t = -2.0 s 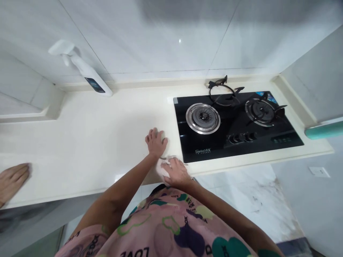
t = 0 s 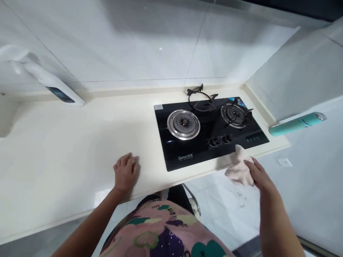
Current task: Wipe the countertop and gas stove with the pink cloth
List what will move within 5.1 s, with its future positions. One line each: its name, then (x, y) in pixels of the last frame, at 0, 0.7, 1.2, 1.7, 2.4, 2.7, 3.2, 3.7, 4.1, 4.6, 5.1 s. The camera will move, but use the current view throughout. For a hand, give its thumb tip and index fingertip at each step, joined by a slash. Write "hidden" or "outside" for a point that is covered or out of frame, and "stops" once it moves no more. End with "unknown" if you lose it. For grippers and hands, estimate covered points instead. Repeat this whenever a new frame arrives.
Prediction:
pink cloth: hidden (186, 158) (190, 157) (163, 156) (147, 127) (150, 164) (148, 124) (119, 134) (136, 148) (116, 119) (75, 166)
left hand: (136, 165)/(137, 159) (135, 166)/(137, 160) (135, 166)/(138, 160) (135, 167)/(138, 161) (137, 169)/(137, 161) (129, 173)/(129, 164) (101, 180)/(97, 170) (98, 181)/(95, 171) (96, 183)/(95, 172) (97, 184)/(95, 173) (107, 189)/(107, 179)

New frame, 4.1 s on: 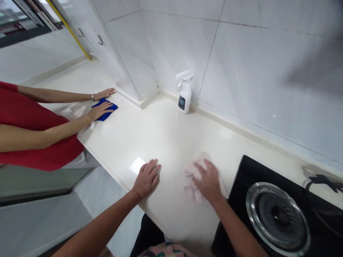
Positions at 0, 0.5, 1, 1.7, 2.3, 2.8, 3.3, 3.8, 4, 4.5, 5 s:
pink cloth: (200, 177) (200, 133) (155, 149) (130, 183) (178, 207) (193, 155) (146, 192) (178, 237) (149, 210) (153, 204) outside
left hand: (157, 175)/(161, 165) (156, 177)/(161, 167) (159, 188)/(164, 179) (102, 193)/(107, 191) (131, 174)/(136, 169) (134, 175)/(139, 169) (132, 173)/(135, 163) (134, 174)/(138, 167) (133, 173)/(138, 167) (133, 170)/(138, 167) (135, 170)/(139, 166)
right hand: (195, 177)/(195, 165) (194, 130)/(197, 124) (145, 147)/(145, 139) (112, 193)/(113, 180) (174, 206)/(183, 197) (186, 151)/(194, 147) (127, 202)/(132, 187) (162, 238)/(167, 226) (132, 220)/(134, 205) (136, 210)/(136, 203) outside

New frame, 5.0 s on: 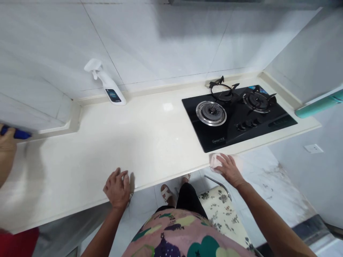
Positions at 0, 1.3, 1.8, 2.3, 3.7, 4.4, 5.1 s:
pink cloth: (219, 162) (176, 139) (154, 163) (155, 130) (171, 108) (182, 132) (191, 105)
left hand: (127, 176)/(127, 172) (125, 178)/(125, 174) (151, 172)/(148, 161) (161, 133)/(157, 125) (180, 113)/(175, 107) (178, 136)/(174, 127) (153, 131)/(149, 129)
right hand: (220, 169)/(215, 170) (169, 139)/(174, 132) (163, 150)/(160, 147) (195, 145)/(191, 140) (195, 147)/(191, 142) (185, 141)/(185, 130) (189, 105)/(191, 102)

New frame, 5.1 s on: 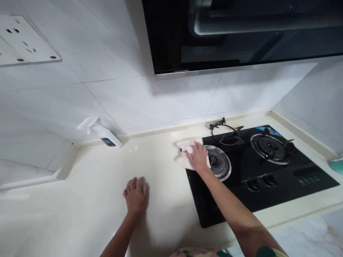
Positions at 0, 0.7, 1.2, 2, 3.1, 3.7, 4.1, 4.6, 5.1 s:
pink cloth: (189, 153) (196, 178) (231, 178) (214, 150) (227, 174) (232, 182) (200, 181) (197, 143) (195, 171)
right hand: (188, 154)/(190, 149) (194, 185)/(193, 177) (234, 175)/(237, 170) (213, 147)/(212, 144) (230, 170)/(229, 161) (219, 186)/(224, 177) (193, 186)/(192, 179) (192, 142)/(195, 138) (190, 180)/(189, 172)

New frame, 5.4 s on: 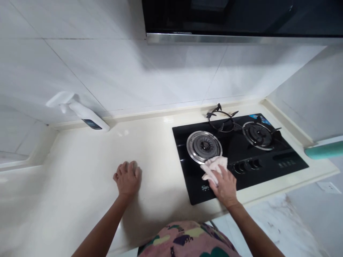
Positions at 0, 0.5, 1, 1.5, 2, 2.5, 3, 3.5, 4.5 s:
pink cloth: (214, 169) (193, 179) (173, 134) (180, 169) (224, 161) (229, 155) (191, 185) (262, 187) (226, 202)
right hand: (211, 179)/(211, 171) (188, 190)/(188, 182) (171, 137)/(173, 132) (174, 181)/(173, 172) (221, 162)/(223, 157) (220, 157)/(224, 152) (188, 200)/(190, 191) (254, 183)/(261, 179) (226, 215)/(223, 201)

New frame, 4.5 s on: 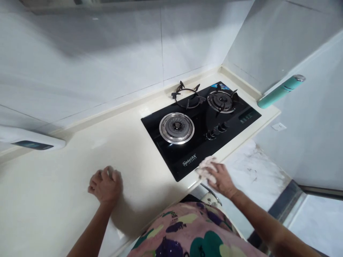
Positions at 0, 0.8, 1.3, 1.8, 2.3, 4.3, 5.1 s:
pink cloth: (206, 168) (200, 161) (200, 156) (200, 151) (191, 153) (63, 43) (109, 65)
left hand: (114, 172)/(108, 168) (114, 173)/(108, 169) (113, 172)/(107, 169) (113, 172)/(107, 169) (113, 173)/(107, 169) (116, 181)/(112, 173) (114, 181)/(111, 174)
right hand: (208, 179)/(204, 169) (197, 168)/(198, 158) (207, 150)/(204, 143) (192, 154)/(193, 144) (184, 156)/(185, 146) (45, 52)/(56, 35) (117, 72)/(108, 56)

